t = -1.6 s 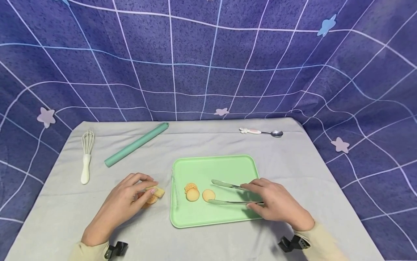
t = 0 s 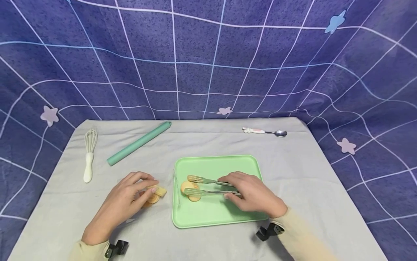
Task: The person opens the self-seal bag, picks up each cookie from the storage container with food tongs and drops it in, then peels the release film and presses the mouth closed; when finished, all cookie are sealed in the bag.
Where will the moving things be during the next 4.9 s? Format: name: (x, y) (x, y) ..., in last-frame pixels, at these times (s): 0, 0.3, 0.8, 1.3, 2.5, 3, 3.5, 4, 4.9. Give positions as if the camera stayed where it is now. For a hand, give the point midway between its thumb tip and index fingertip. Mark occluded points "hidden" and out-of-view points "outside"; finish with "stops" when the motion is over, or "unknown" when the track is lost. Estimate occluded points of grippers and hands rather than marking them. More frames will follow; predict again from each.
metal food tongs: (214, 187) (195, 189) (179, 191) (199, 189) (226, 188) (224, 189) (223, 189) (221, 187) (194, 187)
plain round cookie: (187, 188) (168, 191) (157, 193) (155, 201) stops
plain round cookie: (195, 197) (195, 197) (195, 197) (195, 197) (195, 197) (195, 197) (195, 184) (193, 183) (163, 187)
right hand: (217, 188) (198, 187) (184, 191) (202, 189) (229, 189) (226, 189) (226, 189) (224, 188) (199, 187)

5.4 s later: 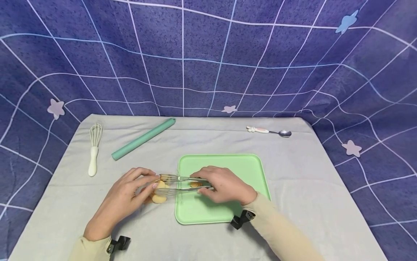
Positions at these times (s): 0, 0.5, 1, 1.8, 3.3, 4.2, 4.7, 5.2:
metal food tongs: (185, 185) (176, 185) (173, 186) (221, 184) (223, 178) (209, 179) (213, 183) (212, 183)
swirl-ridged butter cookie: (195, 185) (195, 185) (195, 185) (195, 185) (199, 176) (188, 185) stops
right hand: (189, 184) (179, 184) (177, 185) (221, 184) (224, 179) (212, 180) (215, 184) (215, 182)

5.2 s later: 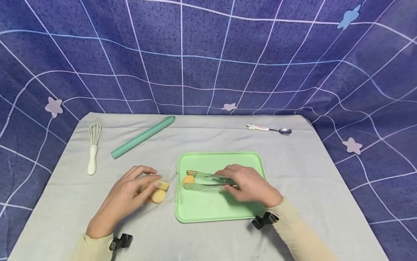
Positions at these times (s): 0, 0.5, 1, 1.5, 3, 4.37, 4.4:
metal food tongs: (212, 181) (213, 181) (215, 176) (211, 180) (189, 186) (265, 171) (266, 171)
swirl-ridged butter cookie: (188, 181) (189, 180) (188, 181) (188, 179) (165, 187) (168, 198) (168, 198)
right hand: (215, 181) (215, 181) (216, 178) (213, 180) (196, 186) (260, 167) (263, 166)

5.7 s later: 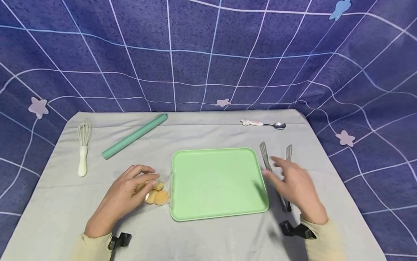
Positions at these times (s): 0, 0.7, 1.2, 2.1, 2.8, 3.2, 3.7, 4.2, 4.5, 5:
clear self-seal bag: (154, 191) (155, 192) (154, 191) (153, 187) (166, 178) stops
plain round cookie: (150, 197) (150, 197) (150, 197) (153, 194) (165, 186) stops
swirl-ridged butter cookie: (161, 198) (161, 198) (161, 198) (162, 192) (178, 182) stops
thin clear release film strip: hidden hidden hidden hidden hidden hidden (183, 165) (200, 179) (224, 199) (229, 240)
left hand: (153, 181) (151, 180) (151, 173) (162, 162) (169, 156) (170, 160) (170, 161) (162, 159) stops
right hand: (262, 165) (161, 201) (164, 202) (163, 202) (176, 159) (173, 159) (179, 158) (220, 174) (245, 205) (237, 225)

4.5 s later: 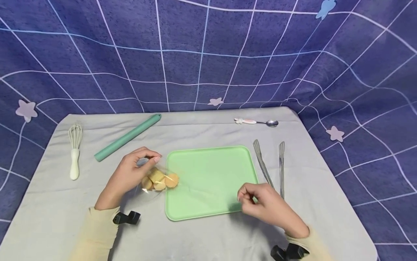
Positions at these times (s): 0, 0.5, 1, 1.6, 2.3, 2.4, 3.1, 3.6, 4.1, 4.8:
clear self-seal bag: (160, 177) (160, 177) (161, 178) (155, 176) (156, 174) (156, 174) (162, 153) (191, 145) (196, 147) (194, 145)
thin clear release film strip: (218, 197) (224, 237) stops
left hand: (155, 158) (157, 159) (160, 157) (172, 190) (170, 182) (170, 182) (144, 156) (157, 136) (162, 135) (164, 137)
right hand: (239, 202) (232, 222) (200, 166) (166, 149) (166, 155) (166, 155) (178, 130) (213, 126) (223, 130) (217, 131)

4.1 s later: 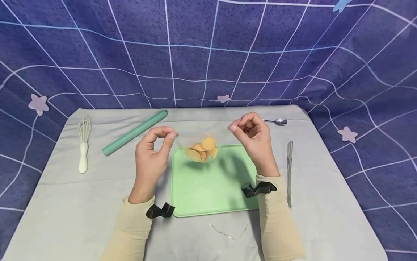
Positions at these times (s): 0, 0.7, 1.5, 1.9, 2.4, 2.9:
clear self-seal bag: (202, 145) (201, 143) (200, 145) (198, 150) (197, 152) (173, 162)
left hand: (168, 132) (171, 134) (172, 135) (171, 137) (169, 136) (140, 154)
right hand: (230, 128) (225, 129) (223, 130) (222, 133) (223, 133) (202, 148)

